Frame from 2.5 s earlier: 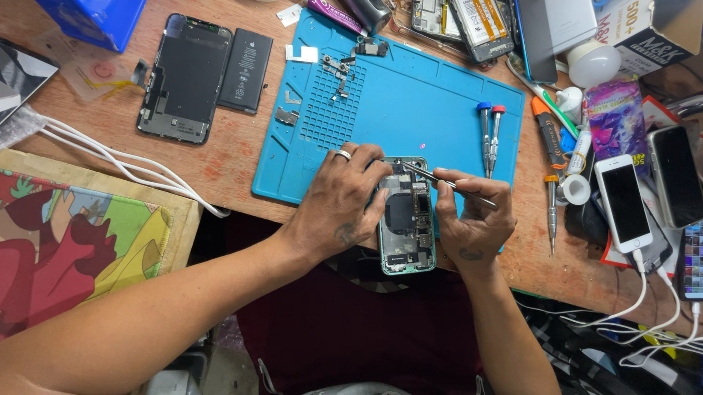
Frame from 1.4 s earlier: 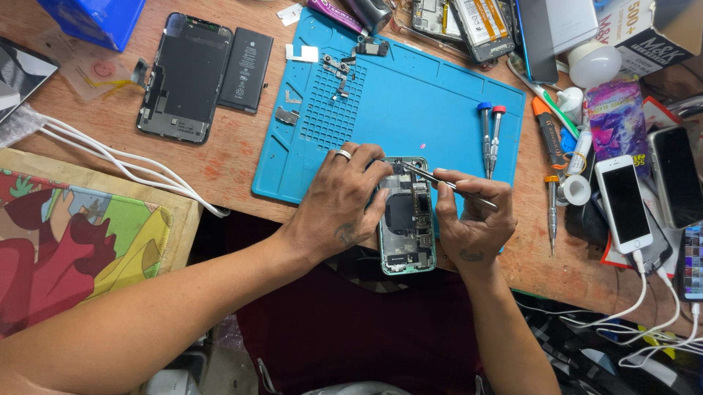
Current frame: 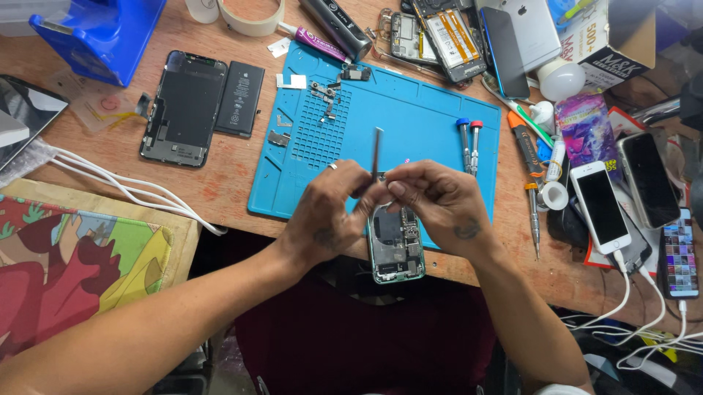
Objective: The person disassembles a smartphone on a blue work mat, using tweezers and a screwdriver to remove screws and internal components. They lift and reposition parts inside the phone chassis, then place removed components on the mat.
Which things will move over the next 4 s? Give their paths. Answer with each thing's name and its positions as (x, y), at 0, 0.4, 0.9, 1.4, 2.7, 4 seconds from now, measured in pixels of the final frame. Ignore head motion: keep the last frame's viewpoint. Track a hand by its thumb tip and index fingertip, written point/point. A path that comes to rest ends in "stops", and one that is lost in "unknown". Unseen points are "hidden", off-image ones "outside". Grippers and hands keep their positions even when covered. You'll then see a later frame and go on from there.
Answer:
metal tweezers: (376, 162) (348, 131) (343, 157) (345, 165) (340, 161) (340, 158)
blue-capped precision screwdriver: (466, 150) (462, 144) (492, 121) (458, 73) (427, 122) (414, 135)
left hand: (386, 190)/(370, 194) (356, 153)/(341, 165) (348, 167)/(331, 184) (352, 175)/(330, 191) (360, 159)/(344, 149) (358, 159)/(351, 163)
right hand: (396, 187)/(390, 178) (450, 156)/(471, 150) (484, 124)/(497, 125) (446, 68)/(483, 42) (418, 128)/(459, 90) (407, 139)/(442, 101)

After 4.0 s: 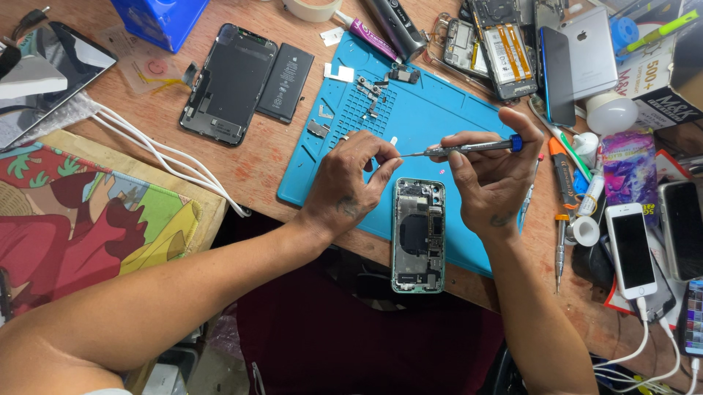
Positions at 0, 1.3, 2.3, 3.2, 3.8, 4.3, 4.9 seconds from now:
blue-capped precision screwdriver: (464, 149) (473, 147) (506, 161) (476, 181) (474, 179) (468, 181) (450, 181)
left hand: (402, 164)/(393, 167) (399, 175)/(396, 158) (391, 176)/(392, 169) (402, 189)/(396, 176) stops
right hand: (454, 152)/(500, 119) (466, 150)/(516, 117) (498, 162)/(551, 136) (462, 186)/(501, 159) (458, 185)/(497, 158) (453, 188)/(491, 162) (434, 188)/(457, 158)

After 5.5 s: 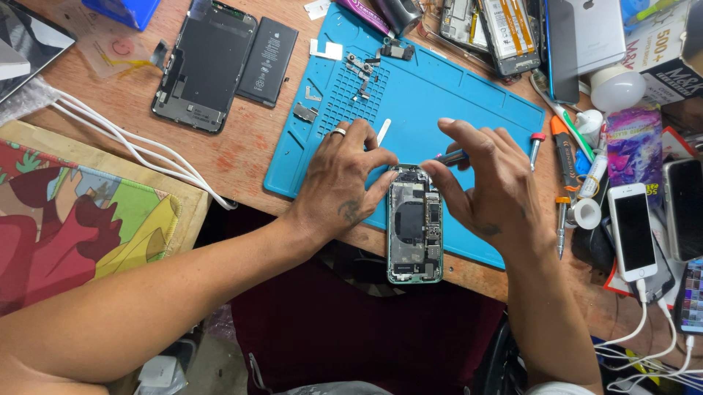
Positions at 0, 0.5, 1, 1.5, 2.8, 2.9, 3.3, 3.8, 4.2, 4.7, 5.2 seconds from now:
opened mint green phone chassis: (415, 224) (415, 224) (415, 224) (415, 224) (417, 226) (417, 226) (417, 226) (417, 224) (419, 222) (428, 223) (443, 220)
metal tweezers: (380, 136) (380, 136) (381, 135) (381, 136) (374, 155) (372, 158) stops
blue-capped precision screwdriver: (448, 159) (444, 159) (446, 159) (450, 159) (553, 149) (551, 154) (576, 157) (562, 185) (564, 187) (567, 189) (572, 193)
red-capped precision screwdriver: (534, 154) (534, 154) (534, 154) (534, 154) (534, 154) (534, 154) (534, 154) (534, 154) (617, 201) (615, 171) (649, 162)
left hand: (398, 179)/(389, 168) (395, 179)/(388, 169) (396, 179)/(389, 169) (396, 178)/(389, 169) (387, 171)/(389, 148) (386, 171)/(387, 145) (384, 173)/(384, 148) (413, 310)/(428, 260) (388, 262)/(411, 251) (403, 264)/(429, 241) (417, 251)/(444, 228)
right hand: (427, 166)/(448, 123) (427, 166)/(442, 124) (427, 163)/(443, 124) (428, 163)/(452, 124) (510, 143)/(599, 84) (512, 145)/(579, 84) (532, 159)/(573, 106) (548, 158)/(572, 133) (515, 166)/(536, 158) (530, 139)/(540, 135) (513, 119)/(578, 86)

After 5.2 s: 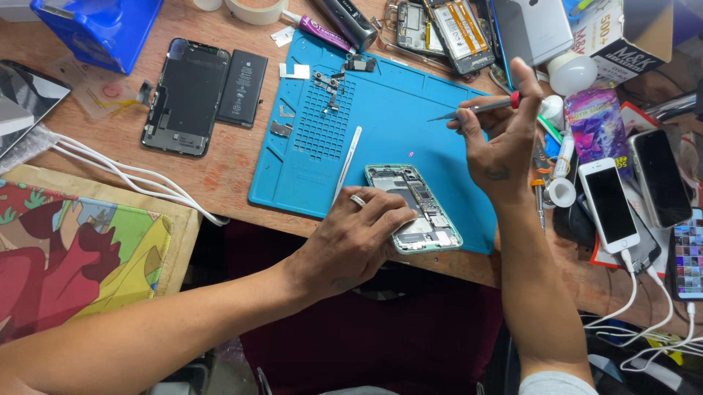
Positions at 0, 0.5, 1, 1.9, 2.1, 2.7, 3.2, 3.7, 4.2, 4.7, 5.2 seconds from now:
red-capped precision screwdriver: (478, 109) (445, 68) (433, 72) (443, 119) (442, 146) (436, 156) (435, 156) (433, 157) (435, 157) (436, 157) (431, 162)
left hand: (392, 241)/(411, 216) (403, 253)/(407, 218) (405, 254)/(409, 219) (403, 250)/(406, 217) (401, 244)/(405, 213) (399, 241)/(404, 209) stops
right hand: (463, 109)/(513, 72) (435, 70)/(462, 60) (425, 71)/(448, 63) (440, 121)/(473, 97) (439, 153)/(468, 127) (435, 167)/(459, 155) (434, 168)/(455, 156) (434, 167)/(454, 157) (435, 168)/(456, 158) (433, 168)/(460, 151) (425, 171)/(451, 157)

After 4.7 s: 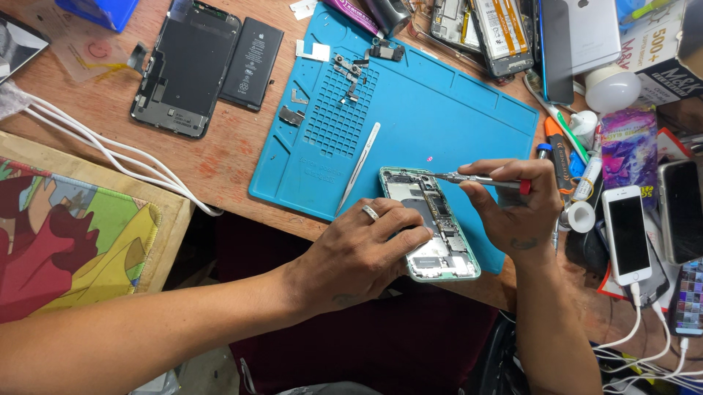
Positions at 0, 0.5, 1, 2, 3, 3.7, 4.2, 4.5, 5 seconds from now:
opened mint green phone chassis: (429, 224) (430, 224) (430, 225) (431, 225) (431, 225) (410, 222) (382, 184) (378, 160) (386, 153)
red-capped precision screwdriver: (478, 180) (471, 186) (469, 185) (470, 196) (495, 184) (504, 188) (493, 188) (472, 202) (470, 197)
left hand: (420, 266)/(429, 234) (422, 265)/(429, 234) (422, 265)/(430, 233) (421, 264)/(429, 235) (411, 245)/(416, 223) (437, 295)/(415, 167) (395, 215)/(379, 111) (383, 191)/(379, 93) (399, 186)/(388, 172)
right hand: (465, 186)/(501, 173) (456, 188)/(490, 178) (455, 187)/(489, 178) (445, 196)/(481, 188) (480, 187)/(527, 181) (488, 189)/(534, 184) (483, 188)/(526, 183) (464, 201)/(507, 188) (461, 196)/(503, 182)

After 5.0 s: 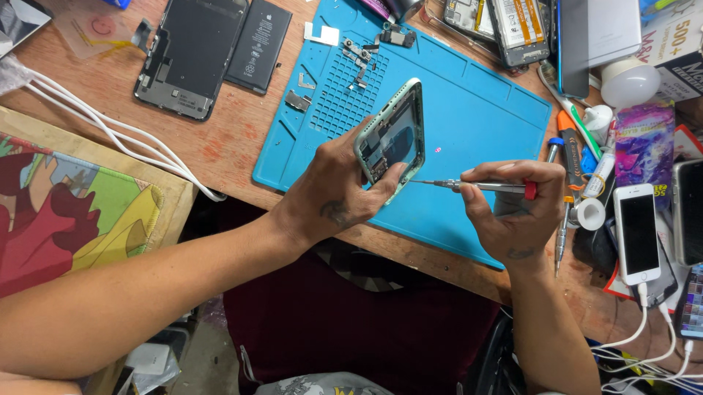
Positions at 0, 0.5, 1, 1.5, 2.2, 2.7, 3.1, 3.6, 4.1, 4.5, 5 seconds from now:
opened mint green phone chassis: (391, 137) (412, 146) (419, 146) (423, 150) stops
red-capped precision screwdriver: (475, 185) (468, 186) (460, 184) (459, 184) (460, 184) (460, 184) (459, 184) (459, 184) (458, 188) (436, 184) (434, 178)
left hand: (402, 171)/(392, 157) (414, 184)/(420, 123) (379, 199)/(421, 115) (380, 201)/(425, 121) stops
right hand: (465, 184)/(509, 172) (455, 187)/(494, 172) (450, 185)/(488, 168) (448, 185)/(482, 168) (449, 187)/(484, 169) (449, 185)/(484, 167) (447, 186)/(482, 168) (448, 185)/(481, 168) (442, 189)/(479, 172) (414, 193)/(437, 164) (409, 183)/(428, 161)

